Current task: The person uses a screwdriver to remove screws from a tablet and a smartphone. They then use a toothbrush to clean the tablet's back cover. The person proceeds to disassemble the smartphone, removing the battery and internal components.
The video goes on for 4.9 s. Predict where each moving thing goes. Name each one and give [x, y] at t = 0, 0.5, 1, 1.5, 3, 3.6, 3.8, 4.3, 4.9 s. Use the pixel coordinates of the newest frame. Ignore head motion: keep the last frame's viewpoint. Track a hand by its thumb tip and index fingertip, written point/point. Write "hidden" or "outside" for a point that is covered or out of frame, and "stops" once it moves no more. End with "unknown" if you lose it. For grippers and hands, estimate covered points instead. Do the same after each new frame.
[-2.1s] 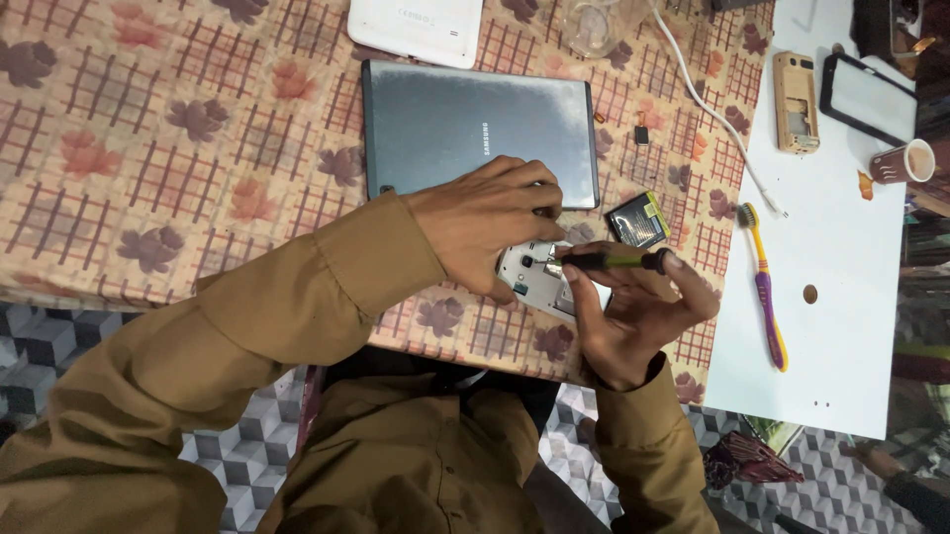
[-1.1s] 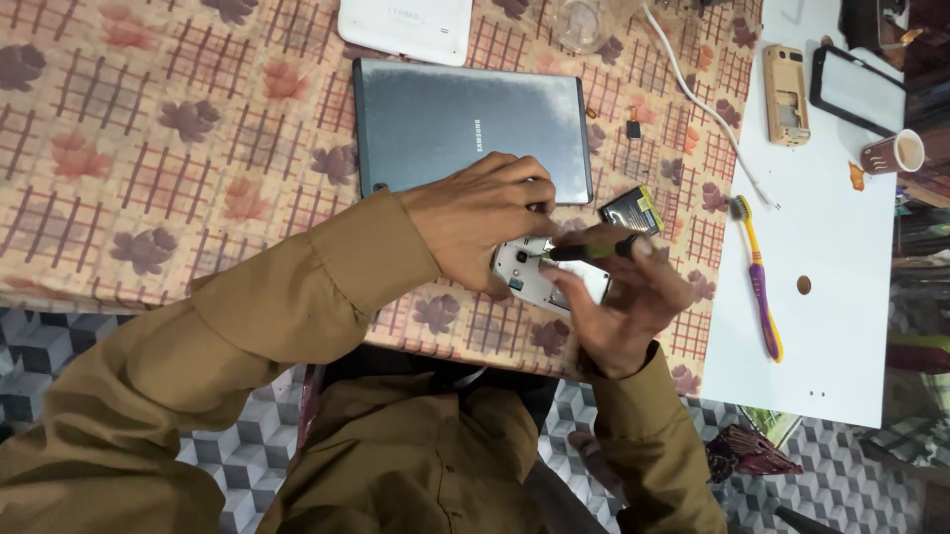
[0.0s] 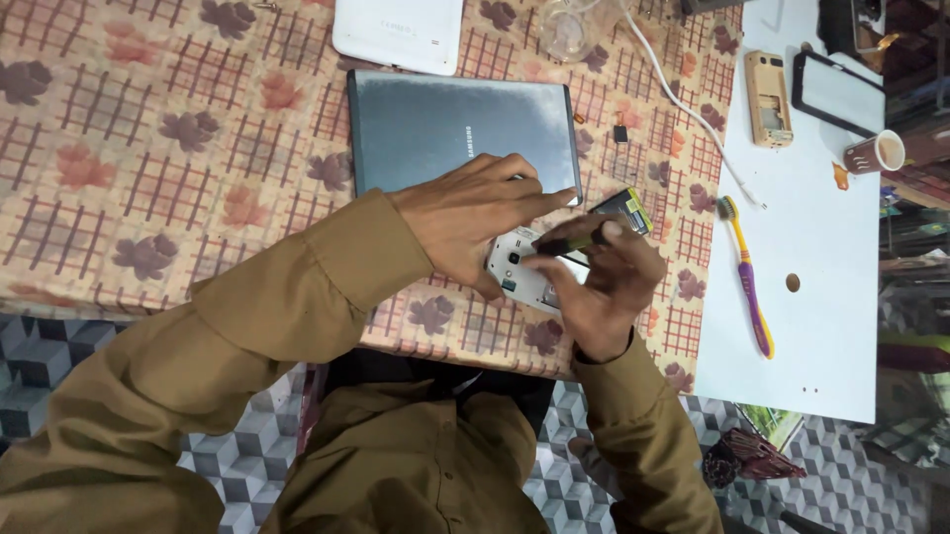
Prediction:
left hand: [484, 303]/[569, 189] [485, 303]/[570, 182] [489, 308]/[578, 176] [492, 310]/[578, 168] [493, 308]/[580, 156] stops
right hand: [540, 263]/[609, 228] [549, 247]/[611, 210] [546, 267]/[619, 231] [561, 255]/[626, 222] [541, 266]/[624, 232] [547, 271]/[614, 241] [547, 267]/[603, 234] [551, 262]/[625, 243] [552, 264]/[631, 250]

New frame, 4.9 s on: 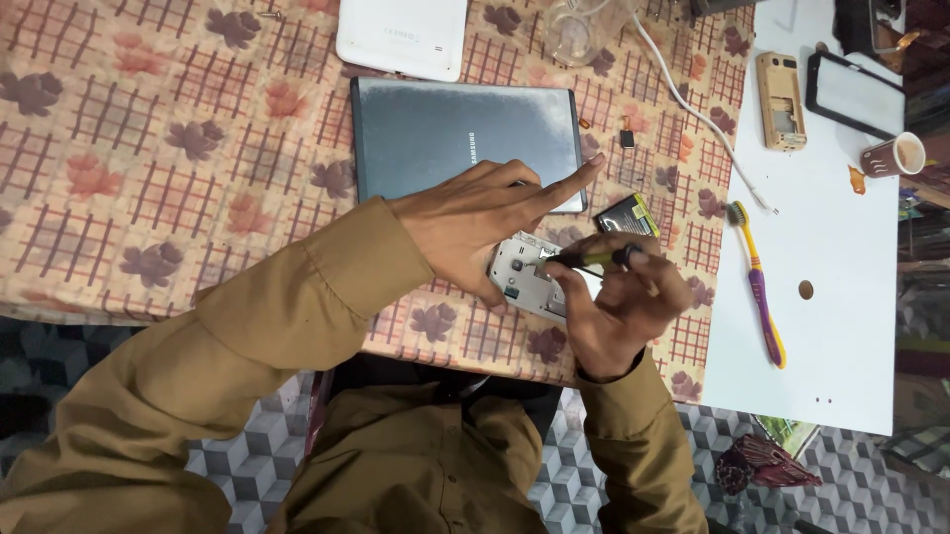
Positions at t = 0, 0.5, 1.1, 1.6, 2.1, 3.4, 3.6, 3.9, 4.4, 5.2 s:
black and green screwdriver: [588, 257] [593, 248] [583, 256] [584, 253] [591, 252] [626, 258] [615, 258] stops
right hand: [554, 271]/[633, 257] [573, 259]/[645, 237] [540, 274]/[616, 245] [550, 273]/[622, 246] [559, 260]/[641, 242] [641, 248]/[615, 248] [619, 255]/[607, 248] [620, 249]/[603, 245] [624, 250]/[609, 245] [582, 256]/[657, 221]

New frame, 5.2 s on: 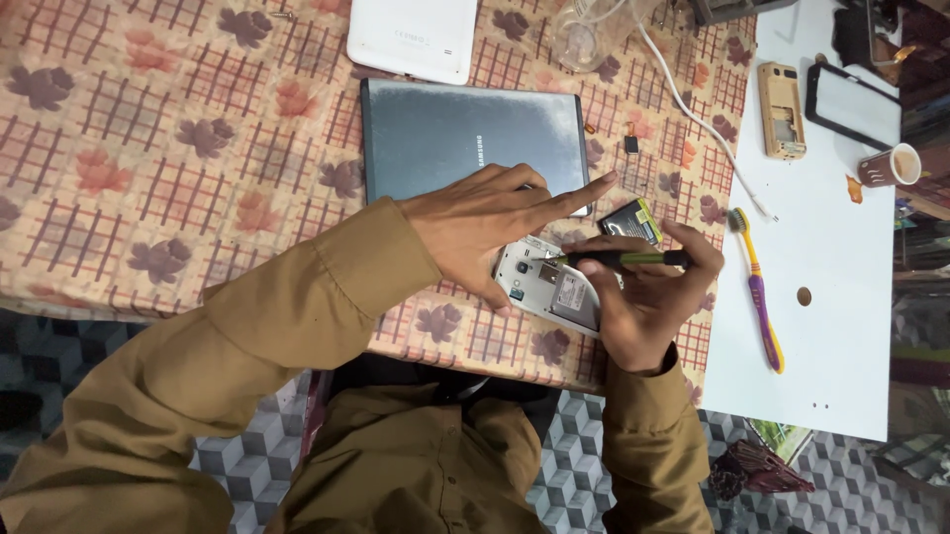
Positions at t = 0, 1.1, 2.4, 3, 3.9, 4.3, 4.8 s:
black and green screwdriver: [617, 258] [609, 257] [602, 260] [594, 261] [609, 265] [660, 251] [595, 275]
left hand: [500, 321]/[606, 182] [498, 317]/[605, 187] [503, 325]/[608, 191] [510, 334]/[611, 189] [500, 321]/[605, 194] [502, 316]/[613, 199] [507, 308]/[615, 202]
right hand: [587, 260]/[662, 225] [579, 263]/[652, 235] [572, 269]/[652, 253] [565, 277]/[627, 253] [575, 271]/[663, 266] [623, 258]/[694, 242] [581, 276]/[591, 264]

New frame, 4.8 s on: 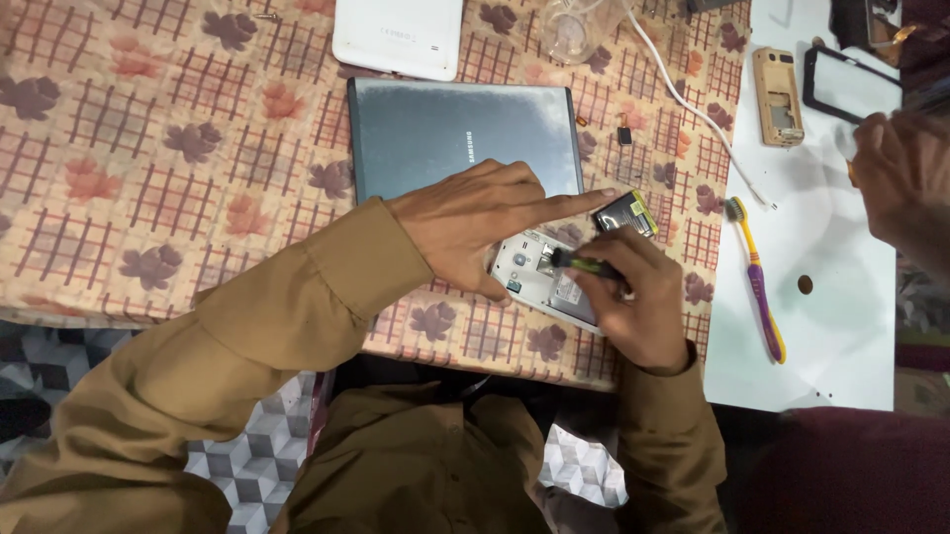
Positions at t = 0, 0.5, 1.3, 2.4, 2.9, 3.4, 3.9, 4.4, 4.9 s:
black and green screwdriver: [586, 266] [530, 260] [555, 257] [617, 233] [605, 230] [608, 229] [604, 230] [607, 232] [656, 212]
left hand: [500, 303]/[602, 191] [498, 306]/[603, 193] [505, 311]/[596, 193] [500, 307]/[600, 195] [503, 309]/[592, 195] [502, 307]/[601, 190] [500, 305]/[594, 192] [504, 311]/[598, 191] [522, 288]/[592, 191]
right hand: [572, 268]/[582, 255] [540, 271]/[532, 253] [557, 271]/[563, 240] [623, 226]/[668, 210] [614, 222]/[669, 213] [619, 223]/[669, 217] [610, 224]/[663, 216] [615, 225]/[669, 219] [670, 197]/[723, 205]

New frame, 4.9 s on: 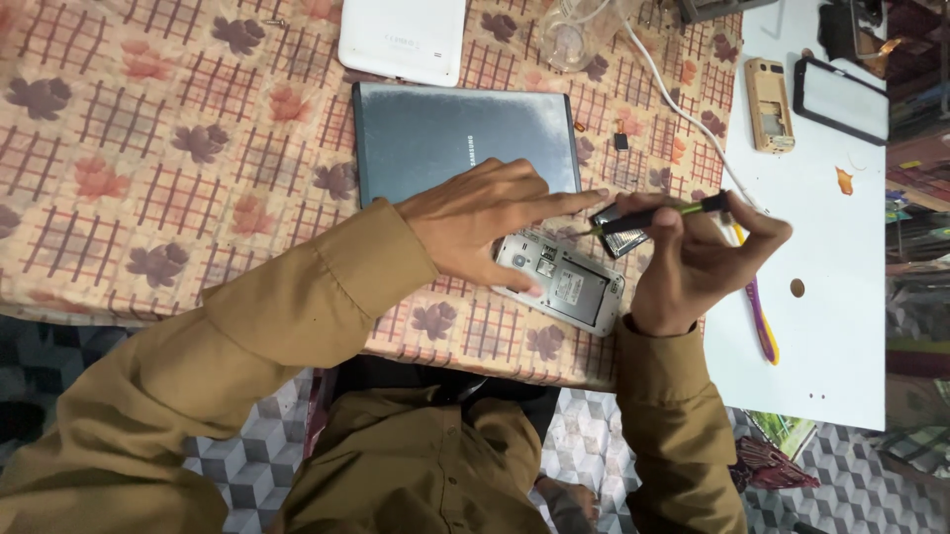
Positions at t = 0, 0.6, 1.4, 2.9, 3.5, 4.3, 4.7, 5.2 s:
black and green screwdriver: [653, 217] [722, 207] [762, 221] [697, 229] stops
smartphone body with circuit board: [560, 283] [561, 287] [561, 287] [577, 283] [616, 245] [620, 247] [611, 248] [609, 239]
white smartphone midframe: [557, 282] [558, 285] [558, 285] [578, 283] [619, 245] [624, 246] [620, 246] [618, 238]
left hand: [521, 291]/[591, 197] [589, 229]/[588, 220] [591, 235]/[591, 219] [532, 305]/[640, 237] [591, 249]/[599, 220] [618, 261]/[627, 192] [607, 203]/[606, 213] [594, 206]/[602, 211]
right hand: [667, 202]/[718, 210] [740, 192]/[791, 206] [785, 210]/[833, 217] [582, 305]/[612, 237] [593, 267]/[627, 232] [600, 265]/[627, 242] [598, 274]/[645, 251] [603, 273]/[644, 250]

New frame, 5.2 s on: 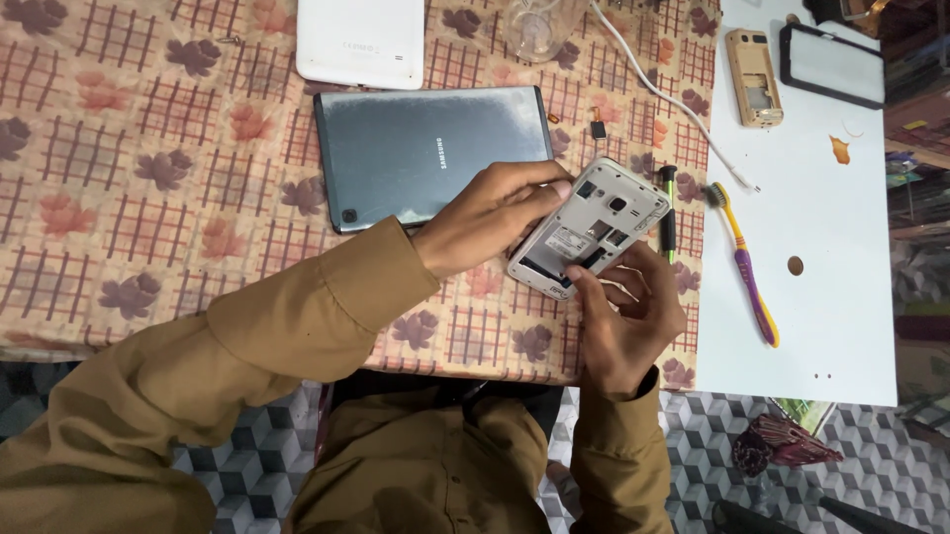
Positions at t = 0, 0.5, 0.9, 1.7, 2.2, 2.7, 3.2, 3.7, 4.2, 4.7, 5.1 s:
smartphone body with circuit board: [586, 230] [570, 207] [569, 213] [561, 231] [561, 220] [549, 222] [547, 225] [548, 212] [569, 225] [574, 223] [562, 203]
white smartphone midframe: [589, 230] [586, 252] [755, 212] [620, 108] [629, 115] stops
left hand: [562, 199]/[576, 202] [558, 211]/[561, 197] [555, 210]/[566, 191] [575, 227]/[579, 198] [569, 214]/[562, 190] [555, 172]/[543, 190] [566, 194]/[565, 190] [562, 185]/[557, 187] [577, 207]/[586, 187] [572, 221]/[571, 214] [567, 185]/[563, 184]
right hand: [578, 266]/[618, 240] [577, 282]/[609, 269] [728, 258]/[754, 254] [628, 153]/[635, 139] [601, 202]/[602, 210] [581, 199]/[579, 210] [567, 221]/[562, 196] [570, 276]/[587, 251] [602, 229]/[602, 236] [588, 226]/[593, 235] [573, 228]/[570, 214]

